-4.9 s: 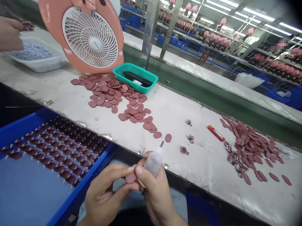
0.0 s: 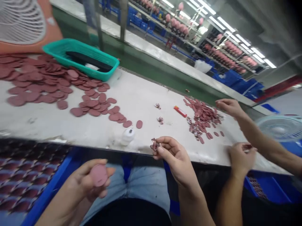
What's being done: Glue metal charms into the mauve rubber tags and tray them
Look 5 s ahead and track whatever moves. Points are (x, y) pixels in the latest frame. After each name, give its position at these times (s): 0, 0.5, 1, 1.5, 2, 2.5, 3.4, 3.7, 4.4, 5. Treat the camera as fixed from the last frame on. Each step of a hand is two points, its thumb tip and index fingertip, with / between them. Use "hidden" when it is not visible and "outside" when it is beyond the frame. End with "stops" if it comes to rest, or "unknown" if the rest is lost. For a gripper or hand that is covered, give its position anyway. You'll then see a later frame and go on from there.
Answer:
mauve oval rubber tag: hidden (100, 189) (93, 193) (87, 196) (85, 200) (78, 215) outside outside (86, 206) (84, 198)
small metal charm: (155, 146) (114, 177) (100, 188) (93, 194) (89, 205) outside outside outside (84, 217) (81, 206)
right hand: (157, 146)/(155, 142) (116, 184)/(111, 173) (106, 193)/(96, 189) (101, 197)/(88, 200) (101, 204)/(88, 205) (101, 215)/(85, 220) outside unknown

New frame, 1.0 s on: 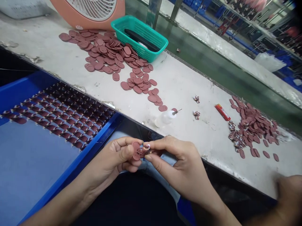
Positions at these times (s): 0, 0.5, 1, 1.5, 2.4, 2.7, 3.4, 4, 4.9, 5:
mauve oval rubber tag: (136, 151) (134, 151) (132, 153) (129, 160) (124, 177) (126, 175) (130, 157) (129, 151) (57, 127) (0, 136)
small metal charm: (146, 149) (141, 151) (137, 157) (136, 171) (130, 201) (130, 198) (135, 164) (133, 155) (37, 130) outside
left hand: (141, 147)/(141, 146) (135, 146)/(139, 149) (135, 149)/(138, 149) (132, 164)/(136, 157) (129, 185)/(134, 166) (133, 185)/(135, 167) (134, 152)/(137, 153) (125, 146)/(139, 142) (46, 127)/(51, 132) (15, 127)/(19, 131)
right hand: (146, 155)/(141, 148) (143, 156)/(136, 153) (144, 161)/(136, 157) (145, 169)/(136, 166) (141, 194)/(129, 186) unknown

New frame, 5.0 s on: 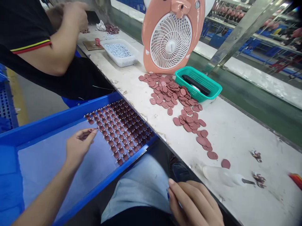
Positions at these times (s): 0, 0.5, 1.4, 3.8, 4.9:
translucent glue bottle with needle tip: (223, 176) (223, 176) (223, 176) outside outside
mauve oval rubber tag: (88, 132) (93, 125) hidden (137, 142) (137, 142)
small metal charm: (84, 135) (89, 123) hidden hidden hidden
left hand: (99, 131)/(98, 133) (91, 125)/(92, 136) (126, 128)/(130, 141) (207, 202)/(200, 188) (204, 202)/(197, 186)
right hand: (173, 185)/(170, 185) (181, 184)/(178, 184) (237, 196)/(283, 198) outside outside

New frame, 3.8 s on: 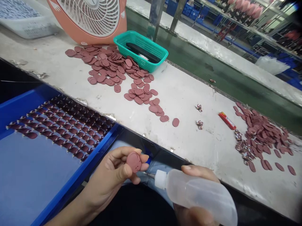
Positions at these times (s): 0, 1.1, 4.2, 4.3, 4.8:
translucent glue bottle with needle tip: (197, 193) (191, 189) (186, 101) stops
mauve oval rubber tag: (134, 162) (132, 162) hidden hidden (153, 166)
small metal charm: (200, 124) (200, 124) (199, 137) (190, 144) (162, 165)
right hand: (206, 210)/(178, 165) (189, 204)/(180, 168) (202, 140)/(197, 139) (195, 144)/(191, 141) (164, 171)/(166, 166)

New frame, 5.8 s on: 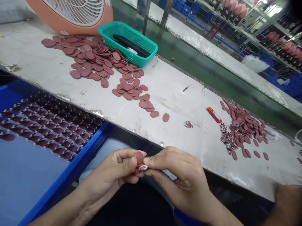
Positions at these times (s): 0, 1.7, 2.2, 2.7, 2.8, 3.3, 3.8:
mauve oval rubber tag: (139, 159) (137, 150) (120, 131) (109, 119) (103, 120) (85, 154) (95, 153)
small metal charm: (143, 168) (139, 158) (124, 140) (114, 128) (110, 130) (110, 154) (120, 155)
small metal charm: (173, 59) (173, 59) (173, 59) (202, 77) (200, 88) (191, 116) (191, 116)
left hand: (142, 157)/(143, 160) (139, 149)/(139, 151) unknown
right hand: (147, 171)/(143, 168) (142, 160)/(137, 157) (218, 67)/(213, 71) (204, 76)/(201, 81) (202, 84)/(200, 89) (143, 150)/(141, 140) (122, 157)/(117, 152)

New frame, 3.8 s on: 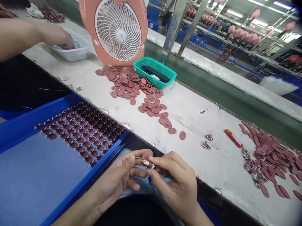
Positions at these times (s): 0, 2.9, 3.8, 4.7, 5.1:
translucent glue bottle with needle tip: (193, 117) (190, 131) (211, 139) (223, 153) (215, 157)
mauve oval rubber tag: (147, 157) hidden (63, 141) stops
bunch of mauve rubber tags: (122, 93) (127, 90) (159, 119) (156, 122) (156, 122)
left hand: (139, 157)/(146, 156) (140, 93)/(136, 87) (177, 133)/(179, 126) (186, 136)/(185, 133) (144, 139)/(139, 128)
right hand: (151, 166)/(149, 161) (189, 130)/(183, 127) (211, 140)/(204, 134) (222, 154)/(219, 147) (214, 160)/(208, 150)

